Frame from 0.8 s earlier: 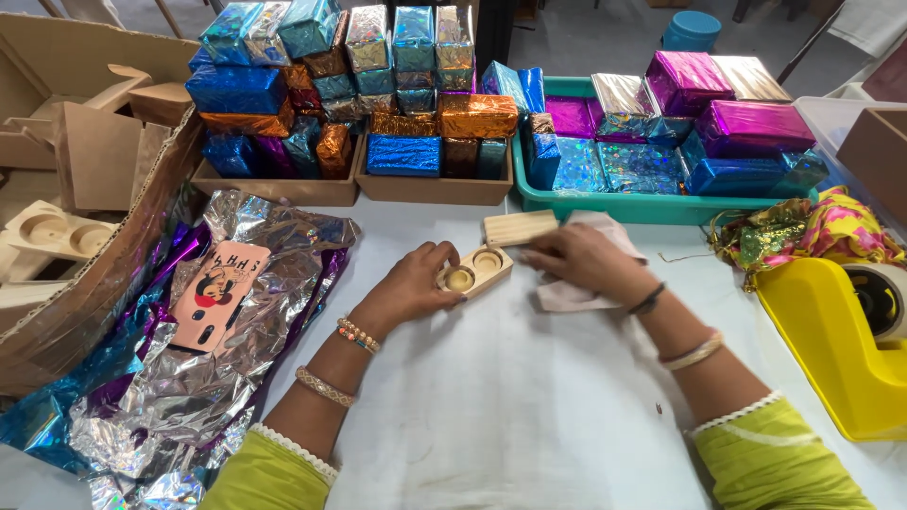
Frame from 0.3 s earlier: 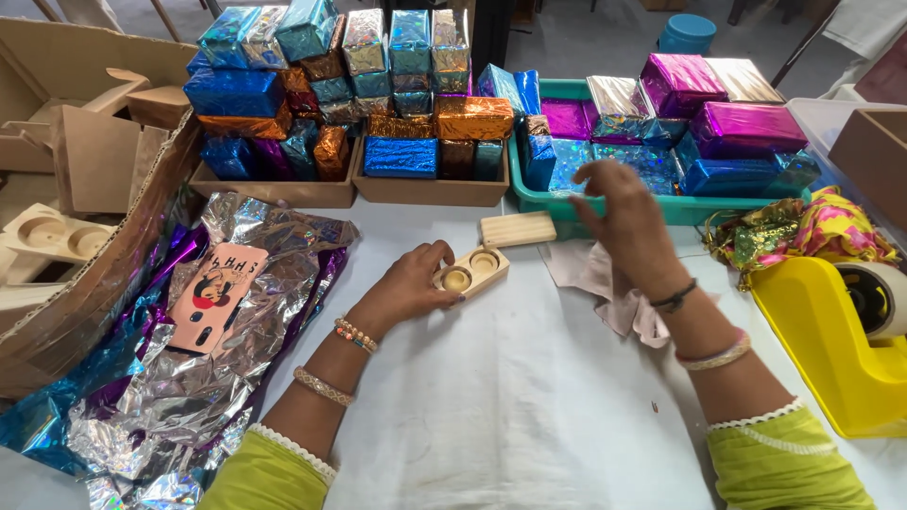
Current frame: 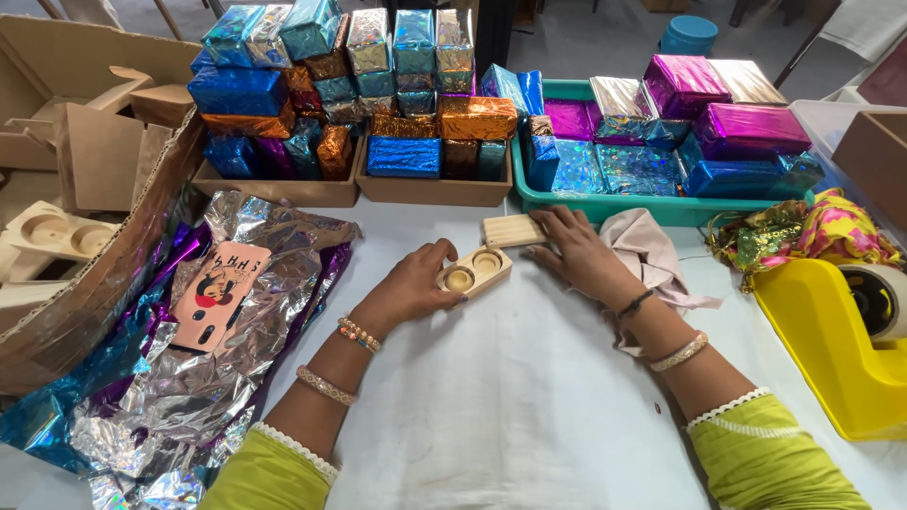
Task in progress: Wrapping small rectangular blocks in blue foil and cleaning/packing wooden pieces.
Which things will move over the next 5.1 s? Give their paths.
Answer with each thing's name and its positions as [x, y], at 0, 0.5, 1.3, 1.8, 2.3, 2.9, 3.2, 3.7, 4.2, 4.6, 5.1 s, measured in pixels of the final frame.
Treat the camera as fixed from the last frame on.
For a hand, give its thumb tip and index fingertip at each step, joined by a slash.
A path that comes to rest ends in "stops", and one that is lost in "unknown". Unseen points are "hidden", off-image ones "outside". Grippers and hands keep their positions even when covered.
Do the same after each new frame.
plain-faced striped wooden block: [516, 228] [503, 275] [480, 263] stops
left hand: [463, 302]/[451, 262] [466, 297]/[454, 257] [470, 298]/[456, 245] [479, 303]/[462, 242] [478, 303]/[463, 242] [477, 302]/[461, 247] stops
right hand: [530, 252]/[532, 215] [512, 264]/[499, 252] [518, 243]/[514, 231] [512, 259]/[509, 245] [510, 264]/[510, 244] [508, 267]/[511, 243] stops

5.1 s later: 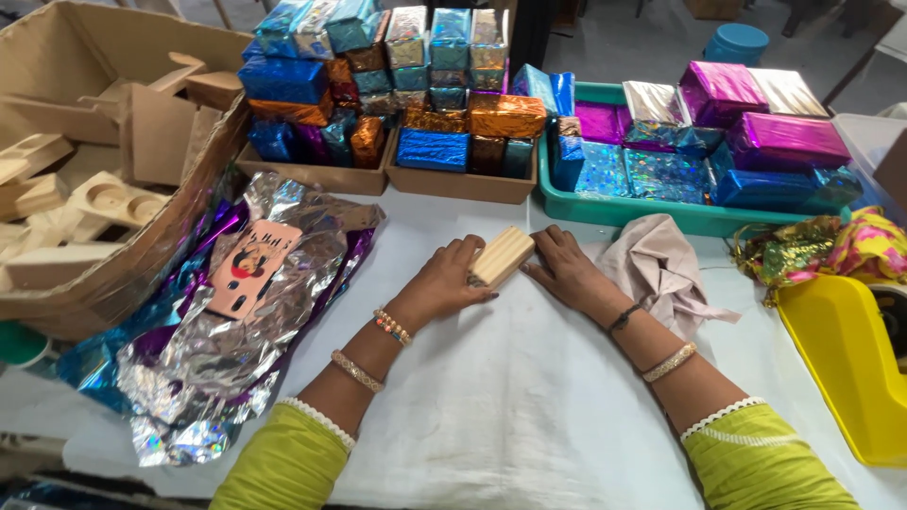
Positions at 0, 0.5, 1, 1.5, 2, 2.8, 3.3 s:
left hand: [492, 297]/[480, 245] [385, 350]/[375, 319] outside outside outside outside outside
right hand: [525, 268]/[532, 244] [526, 265]/[531, 241] [518, 259]/[520, 230] [521, 254]/[535, 236] [527, 249]/[543, 236] stops

